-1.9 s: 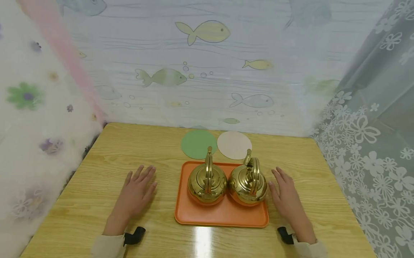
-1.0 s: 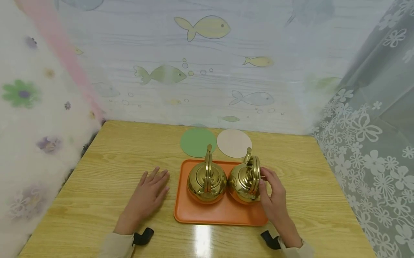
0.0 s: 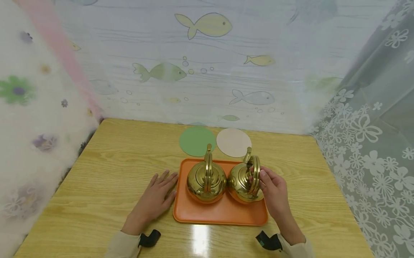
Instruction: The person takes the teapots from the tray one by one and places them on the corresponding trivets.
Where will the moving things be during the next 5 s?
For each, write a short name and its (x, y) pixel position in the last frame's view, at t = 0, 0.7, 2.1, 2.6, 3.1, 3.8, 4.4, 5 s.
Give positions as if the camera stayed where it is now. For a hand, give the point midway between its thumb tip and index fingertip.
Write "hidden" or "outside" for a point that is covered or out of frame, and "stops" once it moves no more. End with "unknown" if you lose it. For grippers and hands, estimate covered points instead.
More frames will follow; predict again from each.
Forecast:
right hand: (255, 169) (251, 167) (250, 168) (250, 165) (250, 165) (251, 164) (250, 164) (248, 162)

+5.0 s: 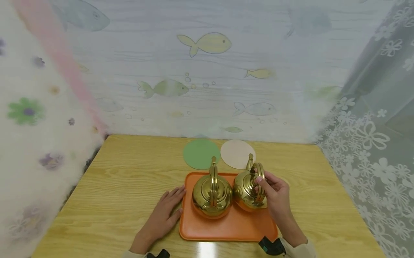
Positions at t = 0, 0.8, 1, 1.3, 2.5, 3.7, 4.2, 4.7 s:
gold metal teapot: (251, 189) (249, 182) (248, 182) (248, 180) (245, 173) (242, 168) stops
right hand: (255, 174) (251, 168) (251, 168) (251, 166) (249, 158) (247, 153) stops

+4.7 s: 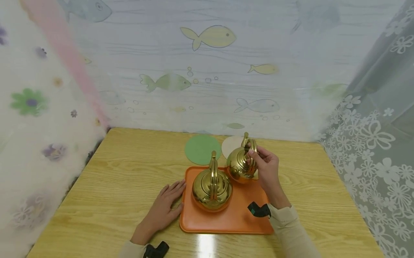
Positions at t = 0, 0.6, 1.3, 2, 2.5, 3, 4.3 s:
gold metal teapot: (243, 163) (244, 160) (243, 158) (244, 156) (244, 154) (244, 152) (243, 148)
right hand: (248, 148) (249, 144) (249, 140) (249, 136) (248, 134) (249, 133) (245, 130)

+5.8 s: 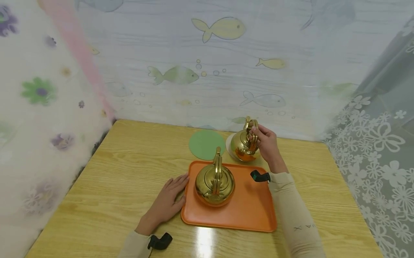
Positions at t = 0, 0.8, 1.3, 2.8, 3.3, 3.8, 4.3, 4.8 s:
right hand: (250, 125) (250, 128) (251, 127) (225, 167) (216, 172) (216, 168) (213, 165) (211, 167)

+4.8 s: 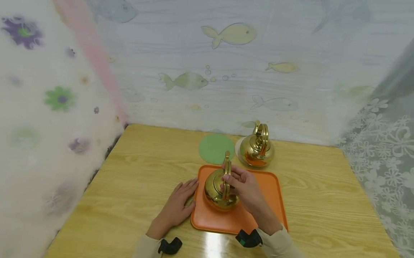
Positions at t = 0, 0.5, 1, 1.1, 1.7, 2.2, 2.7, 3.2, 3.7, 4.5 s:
gold metal teapot: (223, 189) (222, 189) (222, 189) (222, 189) (222, 188) (221, 184) (220, 178) (220, 174) (219, 170) (218, 165)
right hand: (221, 171) (221, 170) (223, 171) (223, 171) (223, 171) (222, 170) (221, 167) (222, 163) (221, 158) (218, 154)

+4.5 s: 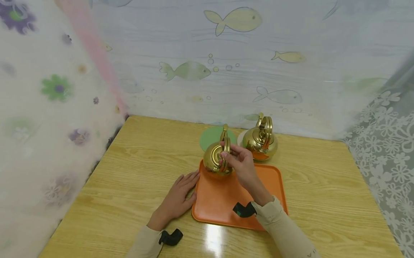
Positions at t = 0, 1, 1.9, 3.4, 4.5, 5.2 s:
gold metal teapot: (219, 159) (219, 155) (220, 153) (221, 151) (219, 148) (218, 145)
right hand: (220, 148) (220, 141) (221, 135) (221, 126) (221, 122) (220, 121)

